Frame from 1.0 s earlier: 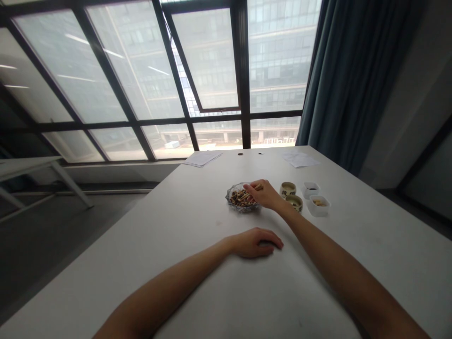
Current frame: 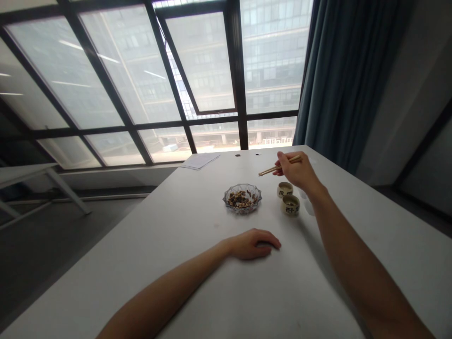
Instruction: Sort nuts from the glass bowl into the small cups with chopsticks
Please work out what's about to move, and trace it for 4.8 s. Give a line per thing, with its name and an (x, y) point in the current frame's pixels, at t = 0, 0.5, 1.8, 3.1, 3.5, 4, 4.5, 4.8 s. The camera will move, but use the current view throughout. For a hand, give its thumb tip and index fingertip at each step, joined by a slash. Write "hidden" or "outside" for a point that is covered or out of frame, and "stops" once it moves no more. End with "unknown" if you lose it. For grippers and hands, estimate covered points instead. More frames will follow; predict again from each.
pair of wooden chopsticks: (280, 167) (299, 167) (253, 190) (263, 177) (301, 164) (300, 168) (291, 163) (270, 172)
right hand: (275, 151)/(276, 165) (295, 153)/(297, 162) (243, 186)/(248, 197) (258, 165)/(260, 177) (300, 149)/(299, 159) (296, 153)/(299, 161) (287, 149)/(287, 160) (263, 161)/(265, 174)

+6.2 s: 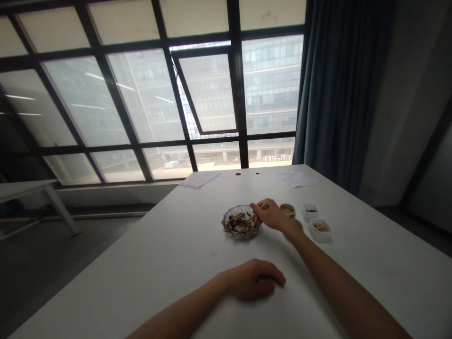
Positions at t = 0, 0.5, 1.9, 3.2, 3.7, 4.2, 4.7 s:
pair of wooden chopsticks: (258, 213) (261, 210) (337, 186) (264, 211) (264, 210) (303, 184) (333, 188)
right hand: (250, 205)/(253, 216) (252, 200)/(257, 211) (338, 170)/(335, 180) (256, 205)/(262, 213) (257, 199)/(261, 210) (297, 169)/(299, 181) (331, 174)/(331, 181)

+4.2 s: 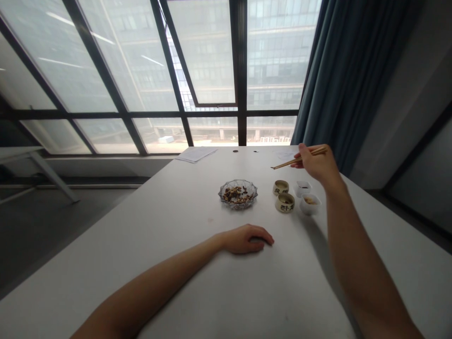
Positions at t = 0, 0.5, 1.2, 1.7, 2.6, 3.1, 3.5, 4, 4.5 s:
pair of wooden chopsticks: (299, 159) (327, 166) (291, 159) (257, 182) (256, 185) (273, 169) (319, 165) (310, 171) (273, 171)
right hand: (296, 144)/(296, 157) (328, 152)/(326, 159) (290, 142)/(287, 157) (248, 173)/(251, 183) (247, 176)/(249, 186) (270, 152)/(270, 167) (311, 150)/(312, 162) (299, 157)/(305, 165) (266, 157)/(268, 169)

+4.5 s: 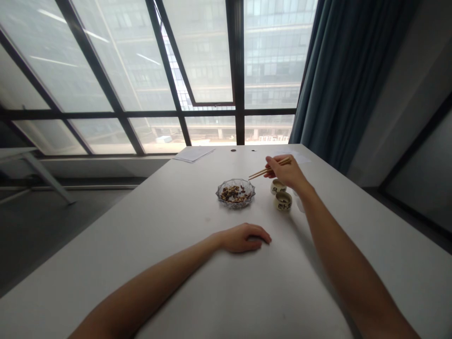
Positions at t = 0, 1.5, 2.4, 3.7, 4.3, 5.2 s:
pair of wooden chopsticks: (270, 169) (262, 176) (260, 180) (269, 172) (311, 164) (300, 178)
right hand: (263, 156)/(265, 167) (257, 162)/(260, 173) (256, 168)/(259, 177) (265, 158)/(269, 169) (302, 148)/(306, 159) (286, 182)/(294, 181)

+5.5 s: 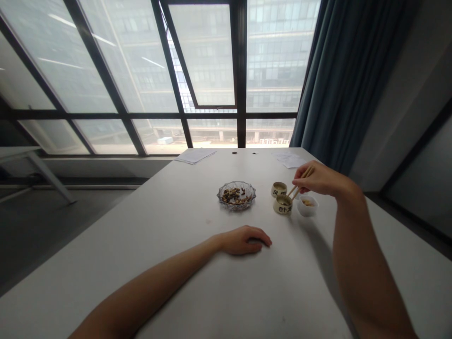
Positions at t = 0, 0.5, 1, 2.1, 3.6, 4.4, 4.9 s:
pair of wooden chopsticks: (300, 183) (280, 167) (255, 187) (256, 185) (295, 182) (294, 184) (292, 185)
right hand: (289, 186)/(296, 185) (272, 156)/(274, 165) (248, 178)/(252, 186) (250, 175)/(253, 184) (282, 175)/(291, 179) (283, 179)/(291, 186) (283, 180)/(291, 185)

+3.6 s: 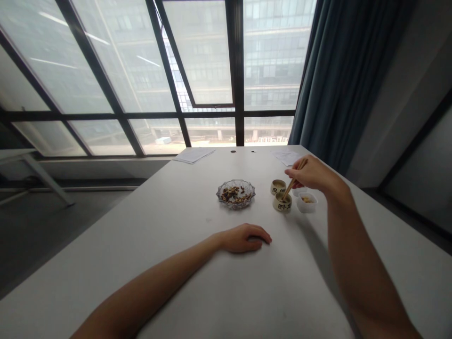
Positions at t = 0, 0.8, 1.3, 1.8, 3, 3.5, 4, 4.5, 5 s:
pair of wooden chopsticks: (294, 179) (292, 181) (291, 182) hidden (253, 187) (254, 184) (254, 186) (256, 180) (329, 153)

